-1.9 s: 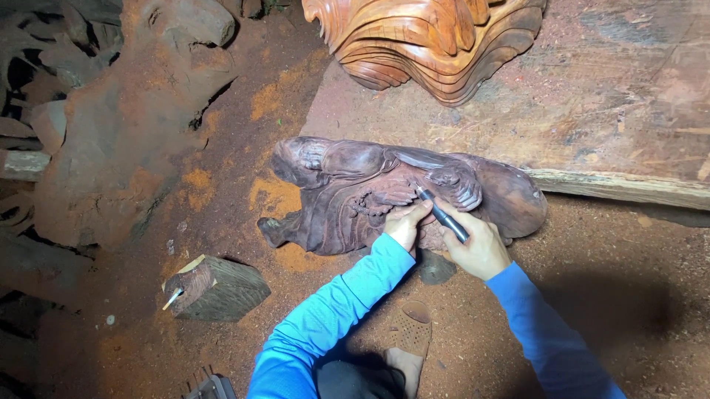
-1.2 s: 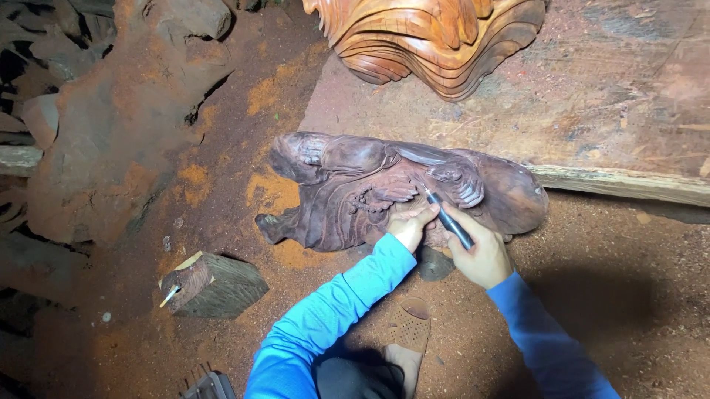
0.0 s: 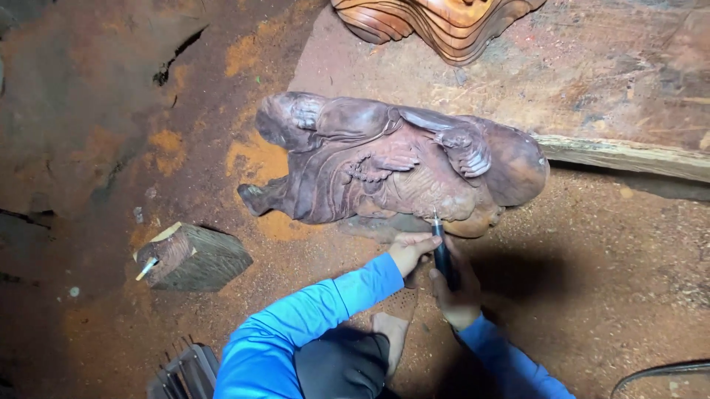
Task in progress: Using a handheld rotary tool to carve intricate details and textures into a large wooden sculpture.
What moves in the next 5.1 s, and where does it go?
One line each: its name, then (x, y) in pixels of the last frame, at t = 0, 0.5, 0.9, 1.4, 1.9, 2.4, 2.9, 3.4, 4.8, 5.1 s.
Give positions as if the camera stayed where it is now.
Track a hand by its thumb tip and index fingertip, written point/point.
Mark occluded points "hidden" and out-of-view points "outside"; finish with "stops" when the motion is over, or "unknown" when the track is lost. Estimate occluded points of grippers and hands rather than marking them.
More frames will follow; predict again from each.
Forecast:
black handheld rotary tool: (442, 250) (441, 251) (445, 241) (436, 185) (436, 187) (428, 189) (434, 189) (446, 203) (493, 176) (511, 157)
left hand: (436, 240)/(442, 245) (441, 238)/(443, 238) (442, 232)/(442, 230) (437, 173)/(438, 175) (440, 168)/(443, 172) (430, 170)/(433, 174) (436, 173)/(439, 175) (453, 195)/(456, 195) (322, 184)/(324, 183) (301, 165)/(289, 158)
right hand: (434, 275)/(446, 240) (431, 266)/(444, 238) (437, 255)/(450, 226) (425, 203)/(425, 173) (423, 202)/(423, 172) (418, 207)/(421, 173) (422, 207)/(428, 173) (434, 218)/(438, 188) (468, 206)/(478, 187) (477, 168)/(486, 162)

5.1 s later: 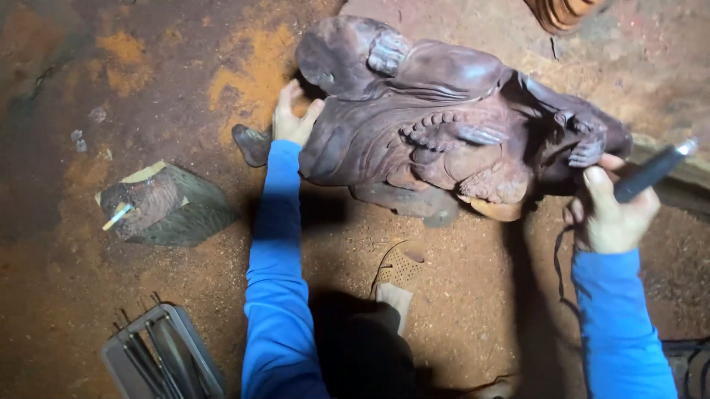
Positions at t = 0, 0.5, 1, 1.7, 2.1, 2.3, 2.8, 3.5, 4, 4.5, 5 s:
black handheld rotary tool: (652, 172) (659, 162) (659, 141) (627, 159) (597, 183) (553, 187) (627, 200) (536, 182) (521, 162) stops
dark wooden figure sculpture: (446, 131) (455, 130) (440, 138) (422, 150) (416, 155) stops
left hand: (319, 103)/(300, 88) (331, 104)/(334, 114) (322, 128)/(323, 147) (344, 127)/(331, 136) (410, 174)/(412, 173) (503, 209)/(515, 193) (484, 303)/(477, 311) (526, 187)/(539, 191) (516, 163)/(528, 179) (520, 173)/(525, 182) (522, 175)/(528, 179)
right hand: (597, 172)/(605, 167) (604, 156)/(604, 162) (605, 142)/(603, 146) (579, 154)/(577, 157) (566, 206)/(593, 177) (544, 225)/(578, 176) (600, 245)/(653, 186) (530, 210)/(543, 168) (518, 190)/(519, 155) (520, 192)/(521, 159) (523, 193)/(521, 160)

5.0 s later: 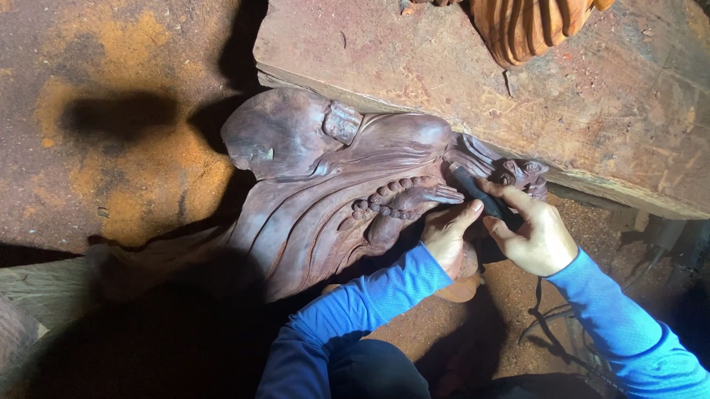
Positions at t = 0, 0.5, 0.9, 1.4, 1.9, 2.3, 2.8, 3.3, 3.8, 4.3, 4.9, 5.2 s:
black handheld rotary tool: (473, 190) (472, 189) (477, 187) (475, 182) (475, 185) (477, 184) (475, 186) (473, 187) (476, 188) (480, 194) (479, 194) (482, 216)
left hand: (480, 201)/(481, 201) (483, 203)/(482, 202) (482, 198)/(482, 199) (480, 193)/(481, 197) (487, 195)/(483, 197) (485, 198)/(483, 197) (480, 201)/(477, 196) (478, 202)/(477, 197) (485, 204)/(483, 199) (487, 210)/(482, 204) (484, 214)/(481, 206) (490, 232)/(479, 222)
right hand: (486, 223)/(480, 187) (490, 223)/(483, 188) (489, 222)/(482, 186) (487, 220)/(481, 182) (481, 219)/(478, 182) (480, 218)/(482, 182) (476, 219)/(480, 184) (473, 220)/(479, 185) (475, 220)/(483, 184) (477, 227)/(492, 191) (472, 227)/(492, 192) (473, 250)/(494, 213)

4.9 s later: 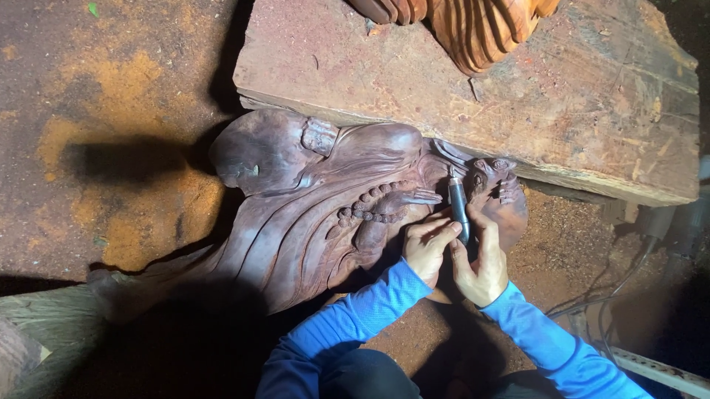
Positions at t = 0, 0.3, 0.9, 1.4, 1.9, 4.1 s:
black handheld rotary tool: (458, 207) (463, 228) (574, 297) (682, 252) (574, 264) hidden
left hand: (464, 226)/(461, 219) (471, 243)/(461, 234) (508, 317)/(518, 293) outside (475, 378)/(465, 368) (461, 389)/(452, 391)
right hand: (454, 239)/(470, 205) (456, 262)/(473, 224) (560, 327)/(596, 292) (648, 280)/(684, 249) (546, 293)/(557, 276) unknown

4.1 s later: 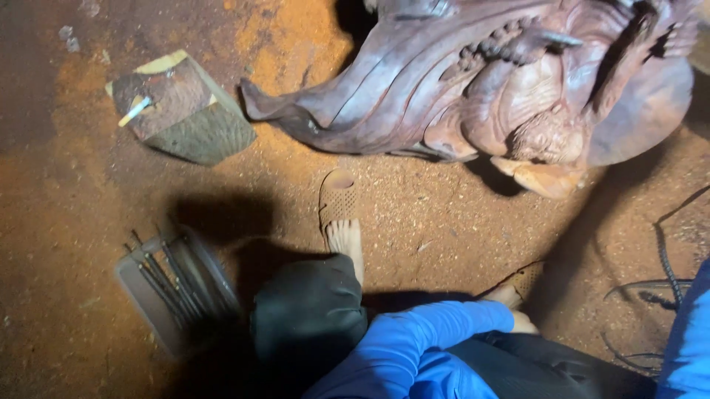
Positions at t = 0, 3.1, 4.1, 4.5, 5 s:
black handheld rotary tool: hidden outside (522, 120) (522, 115) (526, 110)
left hand: (553, 327)/(540, 329) (478, 300)/(471, 296) (522, 103)/(513, 105) (525, 99)/(508, 104) (537, 105)/(524, 110)

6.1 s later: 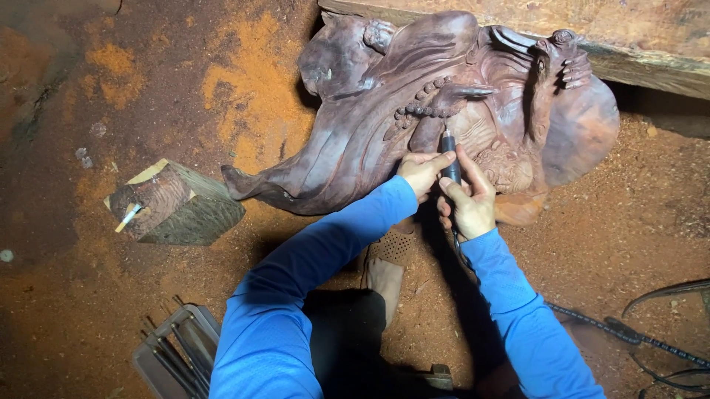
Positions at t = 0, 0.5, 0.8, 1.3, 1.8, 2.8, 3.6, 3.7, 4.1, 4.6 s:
black handheld rotary tool: (449, 161) (452, 162) (452, 164) (454, 167) (455, 207) (448, 255) (433, 237) (430, 233) (429, 221) (426, 233)
left hand: (457, 152)/(454, 156) (459, 153)/(455, 157) (458, 156)/(453, 161) (459, 158)/(452, 162) (461, 196)/(450, 195) (454, 227)/(465, 233) (448, 211)/(444, 210) (441, 207)/(438, 208) (435, 206)/(437, 206) (436, 213)/(436, 211)
right hand: (447, 182)/(462, 151) (449, 184)/(464, 151) (448, 186)/(463, 154) (451, 189)/(465, 157) (455, 230)/(468, 193) (449, 363)/(470, 369) (421, 255)/(439, 215) (419, 248)/(436, 212) (419, 242)/(429, 205) (419, 253)/(429, 220)

